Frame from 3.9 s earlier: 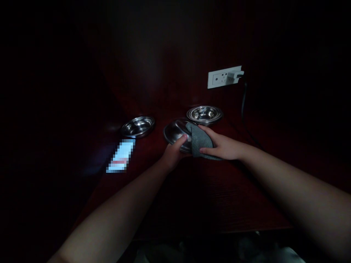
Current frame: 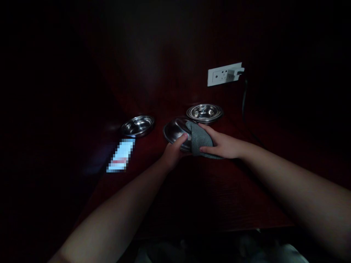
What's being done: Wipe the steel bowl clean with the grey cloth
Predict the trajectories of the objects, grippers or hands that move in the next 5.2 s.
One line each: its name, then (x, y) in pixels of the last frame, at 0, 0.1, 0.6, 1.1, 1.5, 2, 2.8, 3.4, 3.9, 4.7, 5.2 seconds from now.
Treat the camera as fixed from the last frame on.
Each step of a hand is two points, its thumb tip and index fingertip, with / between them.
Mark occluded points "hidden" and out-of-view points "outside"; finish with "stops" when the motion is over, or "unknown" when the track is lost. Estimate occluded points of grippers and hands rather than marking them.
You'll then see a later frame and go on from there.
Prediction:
right hand: (200, 151)/(197, 122) (199, 151)/(197, 123) (200, 151)/(197, 123) (200, 151)/(197, 123) (199, 151)/(197, 122) (200, 151)/(196, 121) (199, 151)/(197, 123) (200, 150)/(197, 122) (207, 147)/(197, 123) (208, 142)/(197, 124) (208, 142)/(197, 124)

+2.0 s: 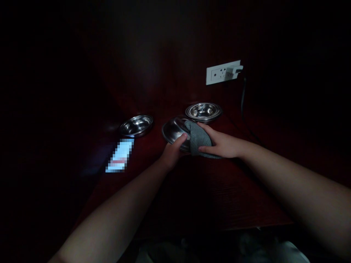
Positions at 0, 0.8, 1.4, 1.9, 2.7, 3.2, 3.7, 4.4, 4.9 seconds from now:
right hand: (199, 150)/(195, 121) (199, 150)/(196, 122) (199, 149)/(196, 121) (206, 146)/(196, 122) (207, 141)/(196, 123) stops

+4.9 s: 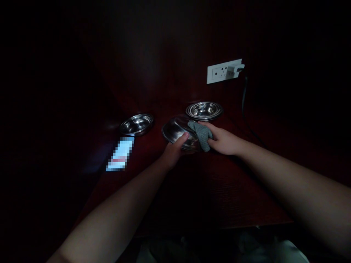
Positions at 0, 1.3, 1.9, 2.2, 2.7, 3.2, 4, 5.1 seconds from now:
left hand: (188, 132)/(191, 132) (187, 132)/(191, 133) (191, 135)/(193, 132) (185, 131)/(190, 131) (173, 125)/(190, 128) (182, 131)/(194, 132) (174, 126)/(190, 129) (171, 127)/(181, 126)
right hand: (207, 141)/(197, 123) (207, 141)/(196, 134) (205, 141)/(199, 141) (205, 141)/(196, 139) (206, 142)/(198, 139) (207, 141)/(199, 139) (206, 142)/(199, 139) (208, 142)/(201, 141)

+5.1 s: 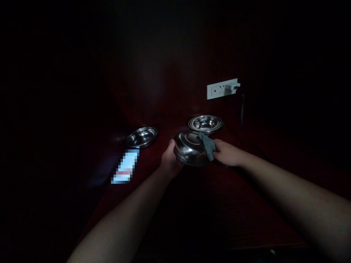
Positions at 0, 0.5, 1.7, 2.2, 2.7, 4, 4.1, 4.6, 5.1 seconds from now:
grey cloth: (208, 145) (209, 146) (218, 140) stops
right hand: (212, 155)/(205, 153) (210, 155)/(201, 152) (214, 141)/(209, 141) unknown

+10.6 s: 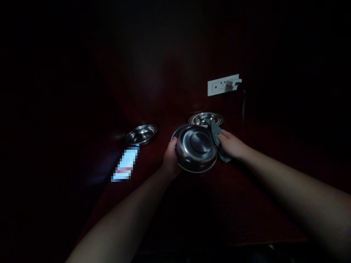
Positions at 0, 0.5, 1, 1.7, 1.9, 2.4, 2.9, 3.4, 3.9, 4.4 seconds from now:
steel bowl: (195, 148) (196, 148) (196, 148) (195, 148) (195, 148) (199, 152) (201, 156) (203, 158) stops
grey cloth: (217, 137) (217, 137) (217, 136) (216, 136) (216, 136) (215, 134) (209, 136) stops
left hand: (176, 137)/(189, 136) (176, 137)/(189, 137) (176, 137)/(189, 136) (176, 137)/(188, 135) (176, 136)/(188, 135) (179, 137)/(192, 138) (180, 138)/(190, 144) (182, 139)/(193, 146) stops
right hand: (215, 134)/(210, 138) (215, 135)/(211, 138) (215, 134)/(211, 138) (214, 134)/(211, 137) (214, 133)/(211, 137) (215, 134)/(211, 138) (212, 138)/(206, 142) (211, 138)/(202, 137) (210, 138)/(204, 141) (210, 138)/(203, 137)

